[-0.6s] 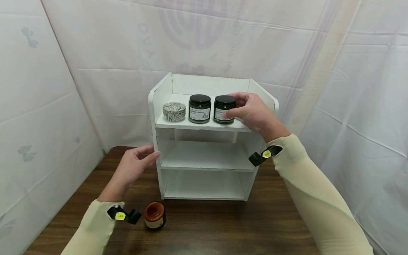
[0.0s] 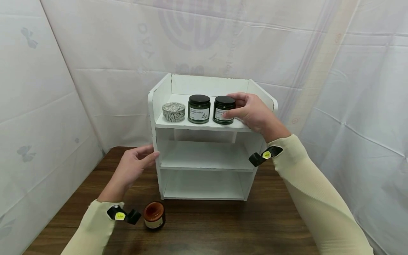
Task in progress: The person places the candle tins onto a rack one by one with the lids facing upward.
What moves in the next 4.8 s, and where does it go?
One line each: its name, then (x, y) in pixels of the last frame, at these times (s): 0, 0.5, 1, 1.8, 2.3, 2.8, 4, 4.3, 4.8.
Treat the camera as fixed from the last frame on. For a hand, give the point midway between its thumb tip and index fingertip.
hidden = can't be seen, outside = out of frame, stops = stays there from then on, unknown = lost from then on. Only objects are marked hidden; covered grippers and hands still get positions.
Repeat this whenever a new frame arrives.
right hand: (218, 108) (223, 104) (232, 104) (229, 136) (209, 161) (190, 182) (158, 208) (154, 210) (147, 213)

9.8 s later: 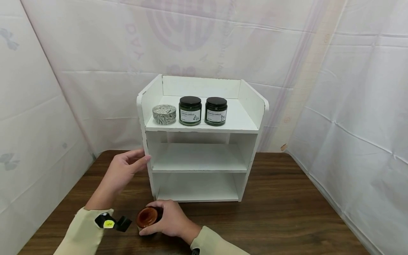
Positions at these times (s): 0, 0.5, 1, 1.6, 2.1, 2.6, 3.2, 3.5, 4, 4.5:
amber candle jar with black lid: (149, 220) (150, 221) (152, 220) (153, 220) (154, 220) stops
right hand: (137, 221) (138, 222) (140, 220) (142, 218) (144, 217) (147, 215) (150, 213) (150, 211) (152, 212) (153, 213)

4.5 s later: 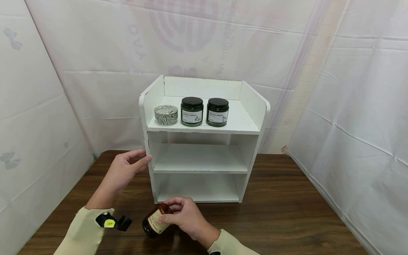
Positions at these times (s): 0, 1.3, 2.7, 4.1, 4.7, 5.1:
amber candle jar with black lid: (157, 220) (159, 217) (162, 216) (165, 214) (165, 212) (167, 208)
right hand: (153, 213) (158, 213) (159, 213) (159, 211) stops

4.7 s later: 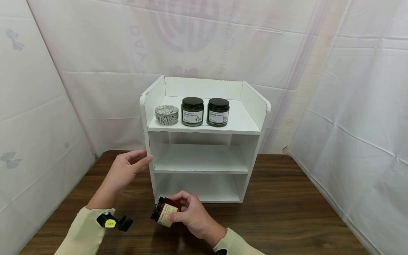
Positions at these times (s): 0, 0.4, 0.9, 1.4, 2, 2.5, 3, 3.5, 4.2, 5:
amber candle jar with black lid: (166, 212) (167, 208) (168, 208) (167, 208) (168, 207) (170, 204) (170, 204) (170, 204) (172, 203) (173, 205)

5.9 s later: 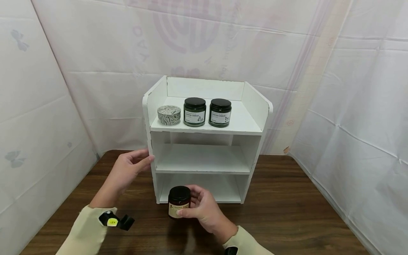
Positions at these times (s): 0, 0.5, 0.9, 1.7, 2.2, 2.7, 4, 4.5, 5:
amber candle jar with black lid: (180, 202) (184, 201) (185, 200) (193, 191) (200, 182) (211, 171) (237, 134) (241, 124) (242, 122)
right hand: (172, 201) (176, 199) (179, 199) (186, 190) (193, 181) (205, 170) (232, 134) (236, 122) (236, 118)

